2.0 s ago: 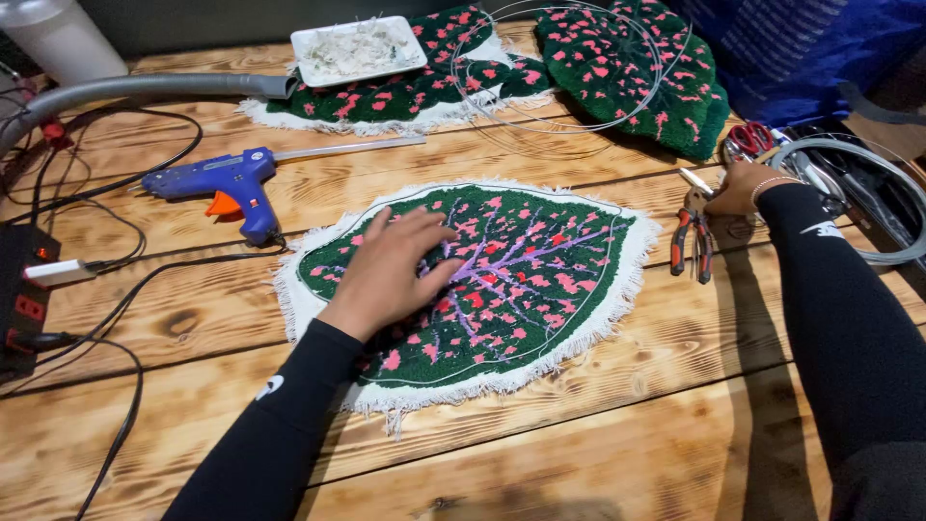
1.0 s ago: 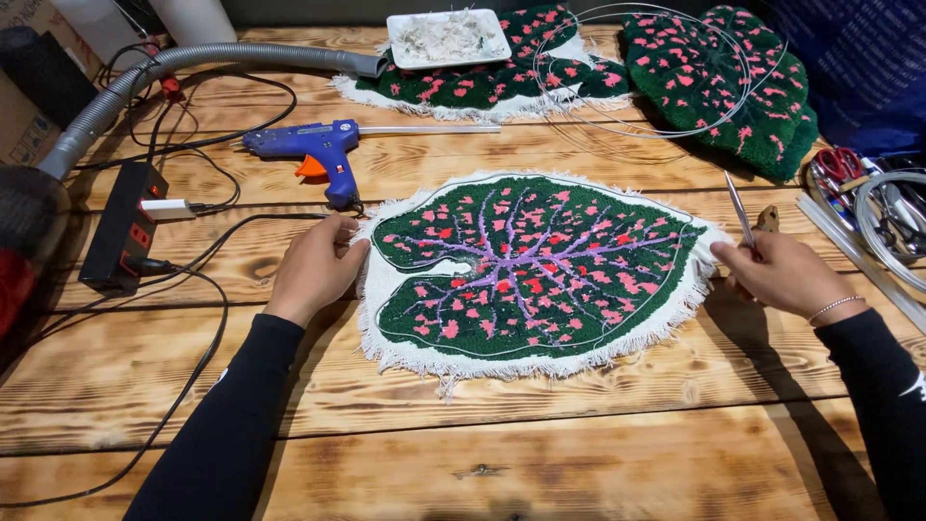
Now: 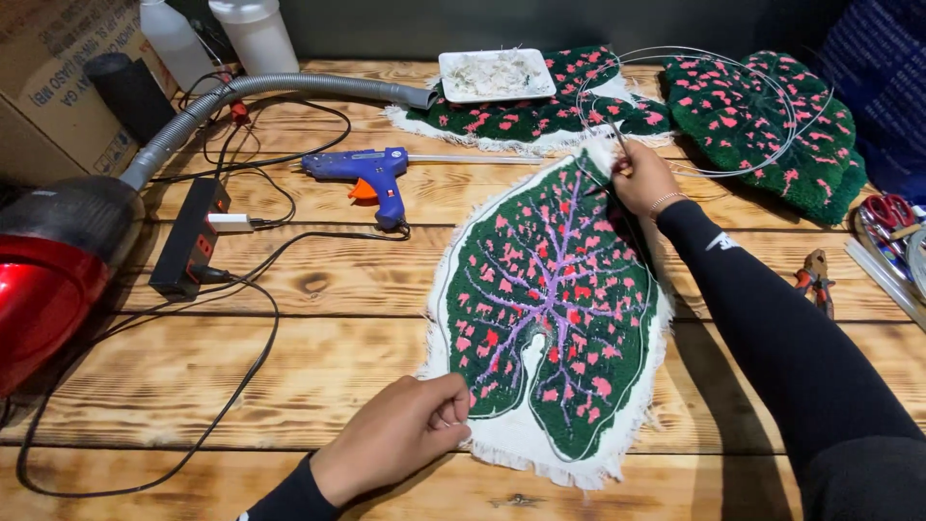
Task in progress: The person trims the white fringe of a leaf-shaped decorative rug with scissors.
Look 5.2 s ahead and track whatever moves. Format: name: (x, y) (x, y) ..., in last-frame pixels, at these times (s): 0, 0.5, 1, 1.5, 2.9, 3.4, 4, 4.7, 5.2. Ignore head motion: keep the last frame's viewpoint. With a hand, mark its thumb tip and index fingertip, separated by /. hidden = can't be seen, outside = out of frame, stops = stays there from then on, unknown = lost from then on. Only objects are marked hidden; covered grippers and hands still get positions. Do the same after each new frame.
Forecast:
green leaf-shaped rug with white fringe: (553, 301) (556, 291) (569, 283) stops
long silver scissors: (621, 145) (568, 141) (671, 415) (642, 518) (632, 506) (619, 479) (617, 472) stops
left hand: (467, 432)/(454, 417) (539, 461)/(523, 451) (568, 457)/(572, 444) (573, 435)/(574, 432) (582, 441)/(584, 432) (581, 442)/(588, 430) (583, 445)/(590, 433) (585, 444)/(590, 432) (584, 438)/(594, 424)
right hand: (618, 172)/(621, 164) (578, 173)/(590, 166) (677, 457)/(673, 479) outside outside (623, 510)/outside (621, 505)/outside (624, 505)/outside (624, 506)/outside

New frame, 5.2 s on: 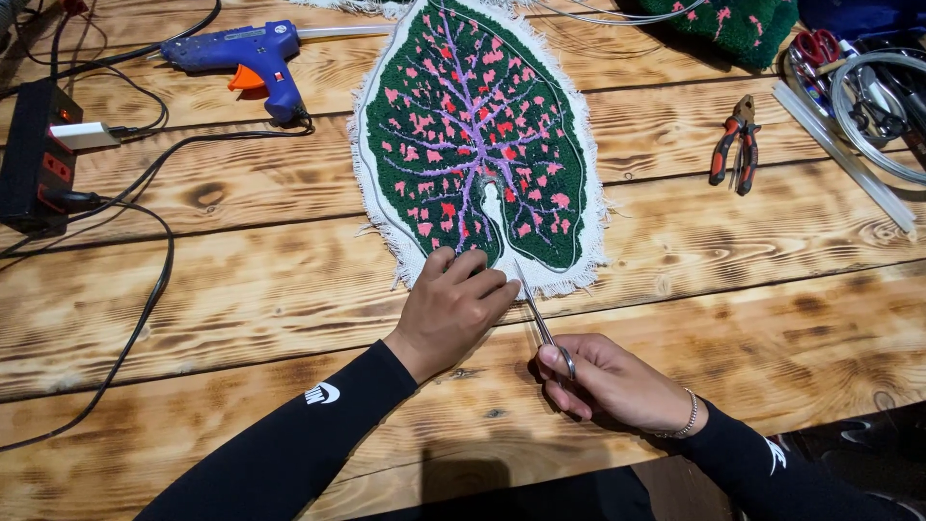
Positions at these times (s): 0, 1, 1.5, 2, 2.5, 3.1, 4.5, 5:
long silver scissors: (538, 318) (534, 305) (529, 292) (528, 296) (523, 282) (520, 279) stops
right hand: (546, 350)/(552, 388) (541, 334)/(551, 375) (539, 319)/(550, 360) (530, 322)/(540, 360) (529, 306)/(538, 343) (526, 300)/(529, 341) (526, 282)/(534, 332) (522, 293)/(523, 334)

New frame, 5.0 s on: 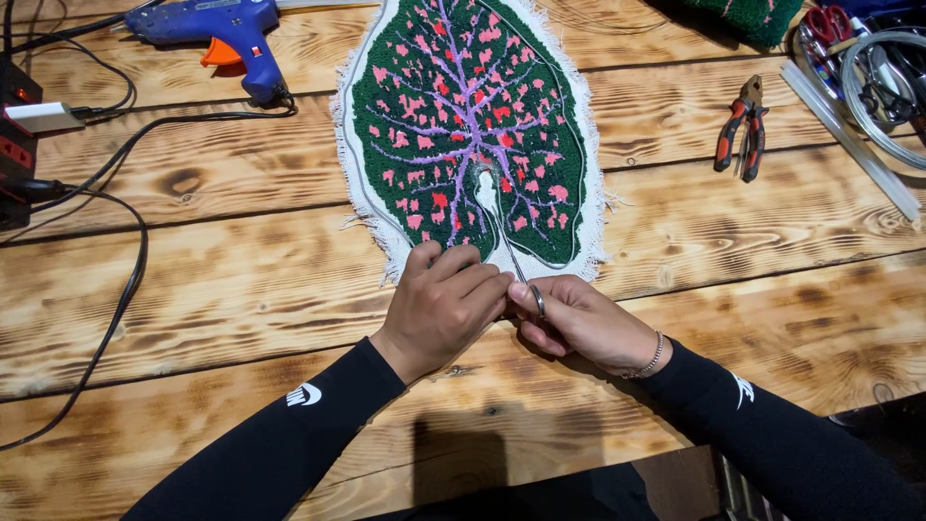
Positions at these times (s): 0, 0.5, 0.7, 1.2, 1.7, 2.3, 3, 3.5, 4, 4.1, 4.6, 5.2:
long silver scissors: (514, 263) (513, 258) (514, 256) (511, 252) (509, 251) (510, 243) (511, 242) (509, 231) stops
right hand: (518, 284)/(519, 326) (517, 277)/(526, 322) (519, 271)/(528, 320) (514, 271)/(527, 317) (510, 269)/(530, 318) (512, 255)/(534, 314) (511, 265)/(528, 307) (509, 250)/(529, 294) (508, 249)/(532, 294) (508, 254)/(525, 293) (515, 249)/(526, 293) (513, 250)/(537, 290)

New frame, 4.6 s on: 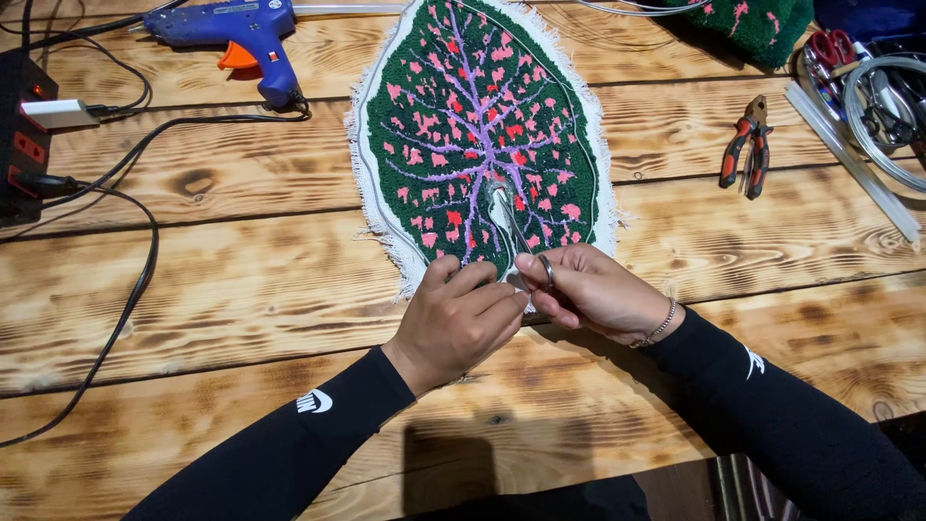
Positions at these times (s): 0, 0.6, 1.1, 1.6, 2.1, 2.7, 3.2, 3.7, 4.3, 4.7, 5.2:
green leaf-shaped rug with white fringe: (483, 145) (483, 144) (484, 144) (484, 144) (482, 144) (483, 144) (482, 147) (486, 149) (481, 162) stops
long silver scissors: (521, 239) (521, 237) (522, 241) (523, 235) (522, 235) (527, 237) (590, 231) (593, 253) (574, 353) (577, 369) (577, 373)
left hand: (518, 312)/(515, 303) (519, 309)/(515, 303) (520, 310)/(516, 304) (519, 311)/(517, 304) (518, 310)/(516, 303) (518, 310)/(516, 305) (505, 311)/(516, 298) (536, 334)/(512, 302) (474, 325)/(486, 309) (475, 332)/(480, 321) (485, 333)/(483, 327)
right hand: (526, 255)/(535, 299) (523, 257)/(546, 297) (524, 261)/(543, 300) (529, 246)/(546, 294) (530, 247)/(546, 289) (541, 250)/(557, 297) (589, 256)/(588, 289) (588, 284)/(590, 305) (596, 368)/(616, 405) (602, 384)/(620, 420) (600, 393)/(616, 429)

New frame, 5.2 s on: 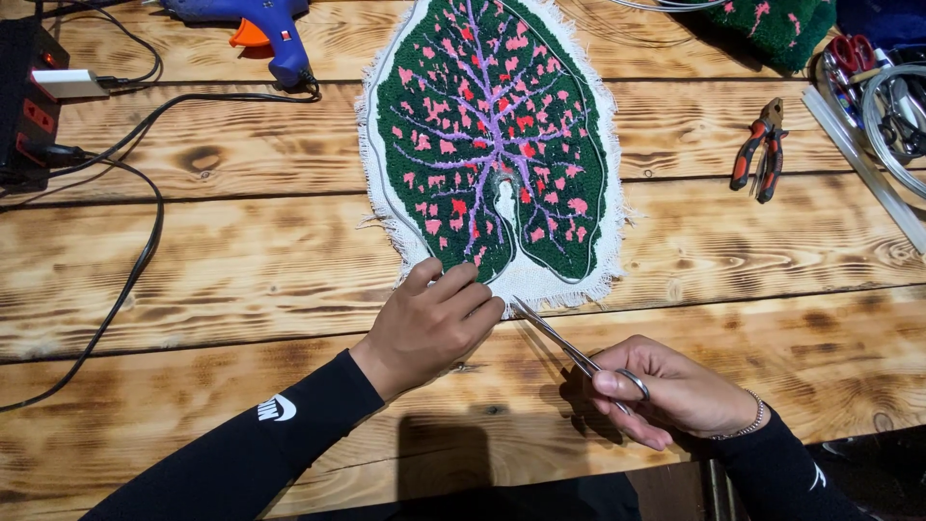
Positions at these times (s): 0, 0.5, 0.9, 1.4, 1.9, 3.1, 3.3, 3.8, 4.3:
long silver scissors: (579, 357) (577, 361) (568, 357) (553, 351) (553, 351) (553, 352) (557, 353) (551, 344) (550, 344)
left hand: (489, 313)/(488, 307) (494, 312)/(494, 304) (496, 311)/(497, 305) stops
right hand: (601, 377)/(615, 413) (594, 378)/(612, 416) (580, 379)/(606, 414) (558, 377)/(581, 412) (556, 382)/(574, 415) (558, 383)/(581, 410) (562, 383)/(585, 411) (557, 375)/(580, 404) (554, 379)/(579, 403)

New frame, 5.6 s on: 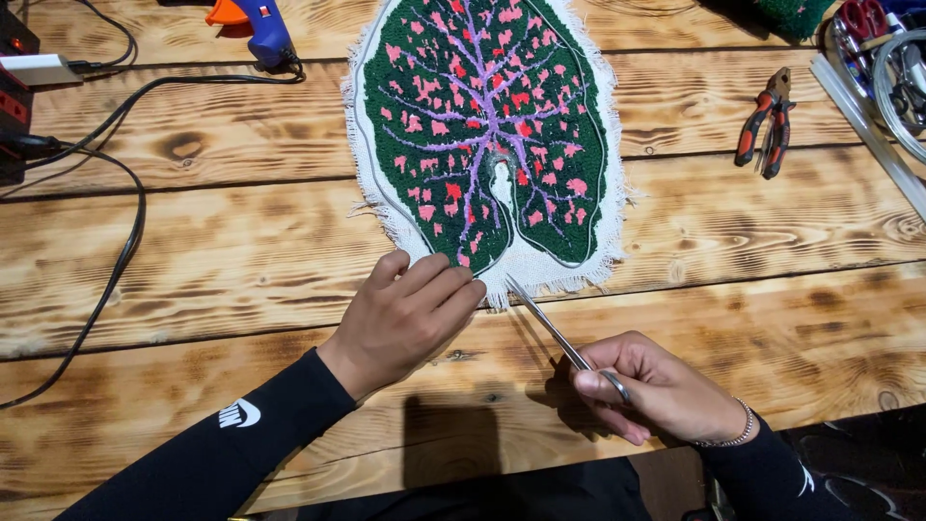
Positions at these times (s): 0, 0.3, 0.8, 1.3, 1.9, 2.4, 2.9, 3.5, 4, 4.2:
long silver scissors: (566, 346) (554, 355) (545, 362) (533, 356) (524, 355) stops
right hand: (580, 375)/(601, 405) (563, 384)/(589, 418) (554, 385)/(582, 420) (543, 376)/(568, 419) (528, 378)/(548, 419) stops

